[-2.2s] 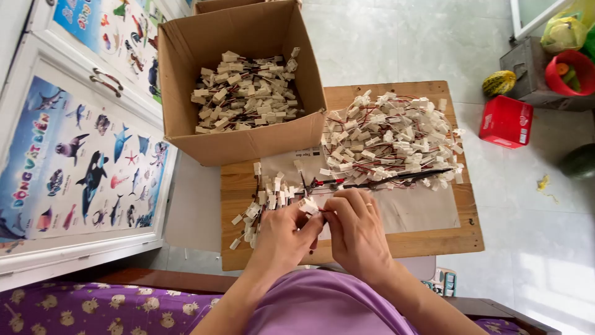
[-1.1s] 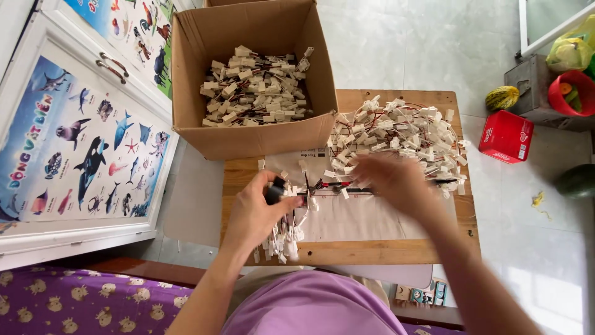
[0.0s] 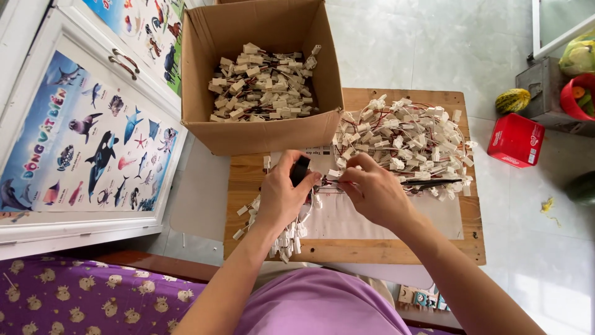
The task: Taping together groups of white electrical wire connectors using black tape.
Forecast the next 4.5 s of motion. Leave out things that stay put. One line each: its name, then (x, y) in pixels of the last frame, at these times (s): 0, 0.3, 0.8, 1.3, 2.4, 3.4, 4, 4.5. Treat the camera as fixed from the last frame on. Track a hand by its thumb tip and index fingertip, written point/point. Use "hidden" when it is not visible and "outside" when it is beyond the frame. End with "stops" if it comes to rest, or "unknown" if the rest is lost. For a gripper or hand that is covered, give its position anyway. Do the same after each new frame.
black tape roll: (299, 170) (311, 194) (334, 200) (334, 192) (355, 204) (328, 215) (322, 244) (298, 180)
wire with white connectors: (336, 181) (341, 183) (340, 185) (338, 185) (359, 191) (337, 206) (344, 207) (324, 210)
left hand: (320, 174)/(303, 160) (318, 201)/(318, 173) (336, 195)/(301, 153) (334, 180)/(306, 146) (363, 218)/(343, 176) (334, 227)/(334, 190) (326, 221)/(329, 226) (324, 188)/(306, 170)
right hand: (341, 185)/(342, 182) (348, 192)/(343, 186) (347, 193)/(341, 188) (344, 196)/(339, 191) (362, 197)/(354, 196) (340, 215)/(340, 202) (348, 210)/(345, 201) (333, 224)/(329, 226)

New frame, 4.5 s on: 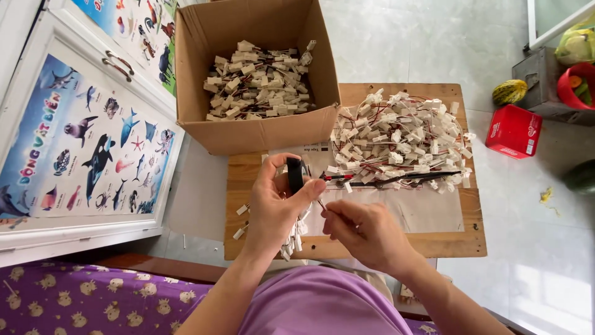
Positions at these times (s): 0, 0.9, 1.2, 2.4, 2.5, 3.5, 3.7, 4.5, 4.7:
black tape roll: (295, 175) (291, 167) (301, 162) (330, 205) (332, 203) (336, 196) (337, 199) (335, 184) (332, 181)
wire with white connectors: hidden (368, 157) (367, 155) (334, 186) (336, 184) (340, 181) (341, 182) (337, 191) (337, 193)
left hand: (320, 182)/(302, 165) (307, 172)/(289, 154) (321, 166)/(302, 147) (331, 200)/(291, 155) (334, 196)/(294, 153) (335, 182)/(312, 146) (335, 183)/(309, 150) (337, 168)/(327, 141) (335, 169)/(321, 146)
right hand: (331, 218)/(327, 221) (367, 158)/(369, 158) (371, 155)/(370, 152) (344, 192)/(339, 186) (343, 192)/(339, 185) (346, 193)/(343, 185) (347, 188)/(345, 182) (347, 198)/(345, 193) (341, 199)/(341, 192)

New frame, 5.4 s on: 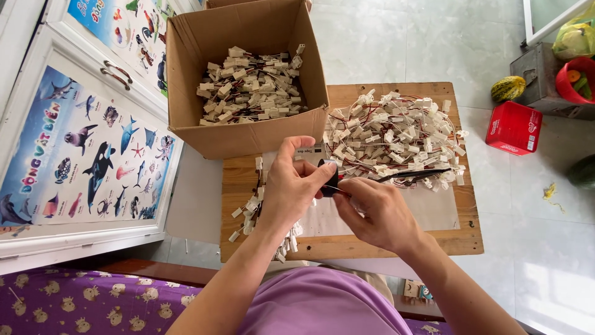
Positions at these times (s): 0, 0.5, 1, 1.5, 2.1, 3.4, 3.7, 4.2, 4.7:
black tape roll: (329, 179) (337, 177) (337, 178) (331, 193) (328, 219) (301, 190) (295, 184) (267, 182) (216, 174)
wire with white connectors: (335, 189) (342, 192) (331, 186) (329, 199) (338, 197) (322, 202) (319, 201) (291, 206) hidden
left hand: (332, 165)/(314, 145) (344, 179)/(322, 137) (327, 203)/(324, 193) (340, 217)/(330, 179) (334, 214)/(320, 159) (307, 195)/(300, 173) (316, 188)/(299, 171) (286, 187)/(265, 174) (232, 170)/(219, 164)
right hand: (340, 199)/(336, 190) (345, 197)/(342, 198) (349, 192)/(346, 200) (349, 197)/(346, 205) (350, 200)/(340, 206) (333, 203)/(326, 207) (322, 213)/(319, 212) (364, 145)/(357, 140) (386, 125)/(381, 122)

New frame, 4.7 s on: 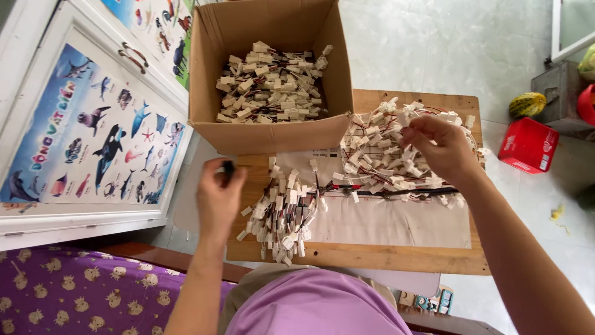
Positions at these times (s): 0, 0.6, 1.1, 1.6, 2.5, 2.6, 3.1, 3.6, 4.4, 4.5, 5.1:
black tape roll: (226, 172) (281, 180) (337, 210) (337, 209) (339, 205) (337, 204) (343, 184) (357, 182) (337, 222) (340, 201) (322, 232)
wire with white connectors: (406, 136) (322, 191) (342, 191) (343, 192) (345, 186) (345, 185) (340, 205) (338, 197) (338, 205) (339, 205) (328, 218)
left hand: (242, 169)/(229, 162) (289, 182)/(289, 174) (341, 208)/(303, 161) (339, 191)/(302, 151) (349, 171)/(338, 156) (348, 177)/(334, 148) (345, 176)/(332, 139) (335, 208)/(341, 205) (335, 213)/(330, 174) (335, 218)/(330, 189) (322, 223)/(319, 232)
right hand: (403, 139)/(398, 134) (334, 189)/(327, 190) (352, 199)/(350, 194) (347, 202)/(345, 198) (355, 199)/(348, 190) (354, 201)/(348, 192) (348, 215)/(345, 214) (357, 211)/(351, 216) (354, 212)/(347, 213) (355, 213)/(349, 215) (334, 223)/(332, 213)

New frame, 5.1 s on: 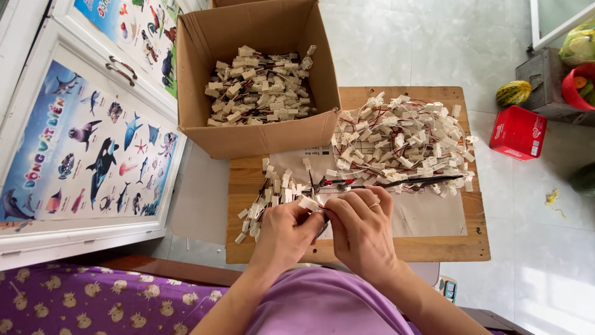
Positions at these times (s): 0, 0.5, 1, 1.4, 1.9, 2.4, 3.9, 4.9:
black tape roll: (321, 224) (291, 191) (285, 183) (264, 182) (272, 171) (282, 170) (336, 203) (337, 190)
wire with white connectors: (324, 209) (311, 214) (309, 211) (288, 208) hidden hidden hidden hidden
wire with white connectors: hidden hidden hidden hidden (383, 159) (415, 121) (338, 187) (346, 184)
left hand: (320, 215)/(317, 224) (295, 196)/(288, 174) (305, 190)/(289, 169) (286, 189)/(263, 172) (293, 172)/(273, 159) (302, 171)/(285, 159) (335, 190)/(301, 151) (345, 176)/(336, 142)
right hand: (331, 212)/(328, 202) (319, 219)/(308, 219) (306, 221)/(298, 220) (359, 149)/(348, 147) (383, 158)/(381, 154) (424, 114)/(418, 113) (347, 195)/(344, 191) (353, 198)/(347, 189)

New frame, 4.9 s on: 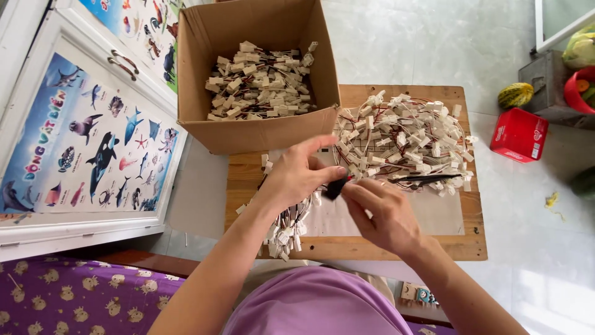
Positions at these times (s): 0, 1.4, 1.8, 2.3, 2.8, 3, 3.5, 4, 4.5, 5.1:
black tape roll: (336, 187) (328, 220) (316, 244) (302, 190) (293, 183) (274, 179) (276, 170) (288, 183) (333, 200) (336, 197)
wire with white connectors: (344, 181) (332, 221) (328, 221) (321, 219) (313, 213) (296, 205) hidden hidden hidden hidden
wire with white connectors: hidden hidden hidden hidden hidden hidden (398, 139) (330, 181) (338, 184) (339, 180)
left hand: (344, 174)/(336, 140) (325, 231)/(331, 194) (326, 223)/(326, 236) (316, 197)/(308, 181) (317, 189)/(301, 172) (298, 186)/(277, 170) (296, 168)/(280, 158) (298, 188)/(296, 170) (335, 192)/(296, 151) (330, 175)/(295, 147)
right hand: (351, 195)/(345, 187) (333, 224)/(339, 219) (335, 226)/(332, 217) (327, 228)/(320, 224) (318, 220)/(308, 217) (378, 152)/(371, 143) (400, 143)/(394, 140) (341, 183)/(332, 184) (346, 191)/(342, 186) (343, 190)/(344, 187)

